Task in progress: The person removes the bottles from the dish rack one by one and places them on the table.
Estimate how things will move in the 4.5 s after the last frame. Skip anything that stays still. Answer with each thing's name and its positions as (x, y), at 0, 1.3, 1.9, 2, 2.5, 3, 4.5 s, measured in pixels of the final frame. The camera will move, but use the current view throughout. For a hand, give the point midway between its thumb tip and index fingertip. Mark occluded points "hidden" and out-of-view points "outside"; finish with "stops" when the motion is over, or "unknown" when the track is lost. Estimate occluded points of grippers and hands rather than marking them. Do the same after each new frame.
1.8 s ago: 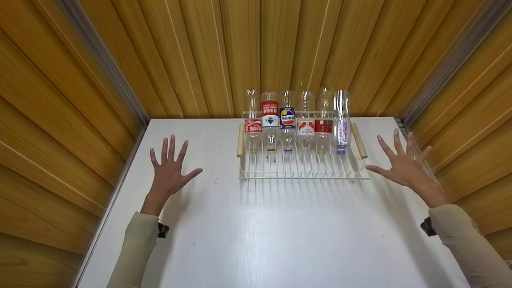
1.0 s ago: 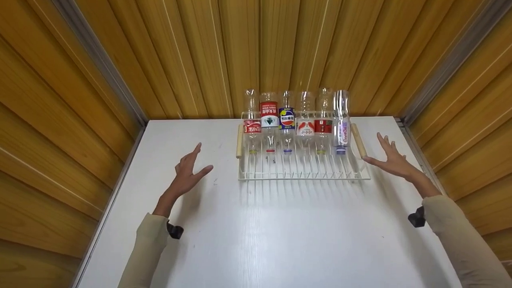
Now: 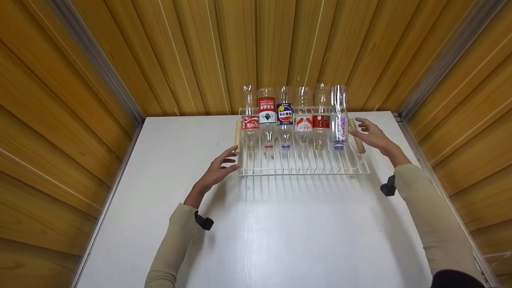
clear bottle with purple label: (338, 118) (338, 117) (339, 117) (339, 117) (340, 112) (343, 106) (319, 117)
right hand: (357, 127) (346, 124) (346, 124) (346, 123) (346, 120) (349, 114) (331, 125)

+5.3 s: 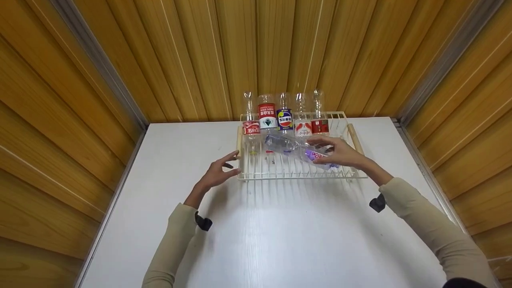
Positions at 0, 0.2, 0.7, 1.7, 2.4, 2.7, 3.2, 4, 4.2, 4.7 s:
clear bottle with purple label: (299, 150) (296, 155) (287, 162) (286, 168) (265, 160) (249, 149) (229, 142) (218, 144) stops
left hand: (244, 163) (246, 160) (267, 162) (269, 173) (248, 167) (237, 165) (227, 164) (224, 164) (225, 161) (228, 154)
right hand: (315, 154) (312, 158) (302, 166) (299, 172) (332, 150) (350, 144) (361, 144) stops

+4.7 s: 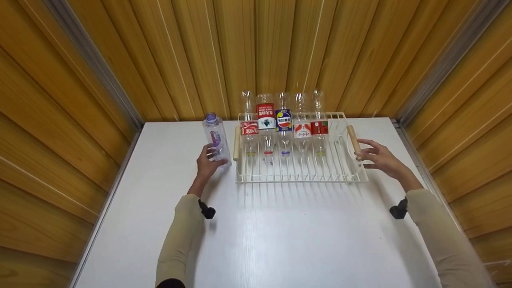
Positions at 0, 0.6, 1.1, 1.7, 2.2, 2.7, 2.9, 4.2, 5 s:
clear bottle with purple label: (216, 140) (222, 134) stops
left hand: (225, 155) (229, 149) (230, 146) (217, 152) (214, 156) (235, 159) (240, 161) (244, 166) (243, 166)
right hand: (362, 150) (362, 150) (362, 150) (361, 151) (363, 150) (361, 150) (361, 150) (357, 137) (332, 130)

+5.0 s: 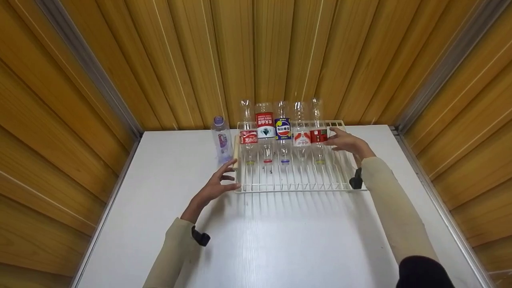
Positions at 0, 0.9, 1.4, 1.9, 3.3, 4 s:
clear bottle with dark red label and yellow neck ring: (318, 133) (318, 133) (318, 133) (322, 131) (299, 134) (292, 148)
right hand: (332, 138) (327, 141) (326, 145) (329, 145) (323, 142) (319, 153)

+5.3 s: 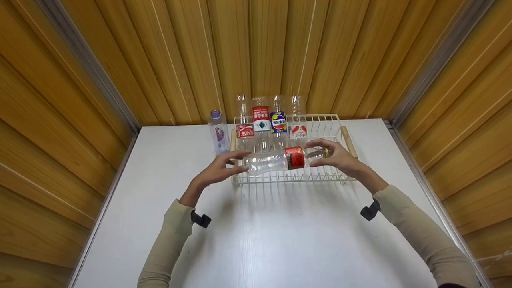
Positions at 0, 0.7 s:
left hand: (254, 163) (267, 175)

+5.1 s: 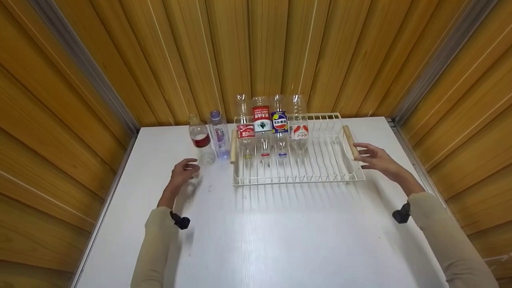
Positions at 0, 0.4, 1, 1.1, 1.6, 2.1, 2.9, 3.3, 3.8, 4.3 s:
clear bottle with white and red label: (299, 129) (299, 129) (299, 129) (299, 129) (299, 129) (299, 129) (300, 129) (304, 127) (310, 124) (309, 123)
left hand: (202, 166) (218, 172) (238, 166) stops
right hand: (359, 154) (359, 154) (359, 154) (359, 154) (357, 140) (324, 133) (309, 138) (311, 137) (317, 133) (319, 134)

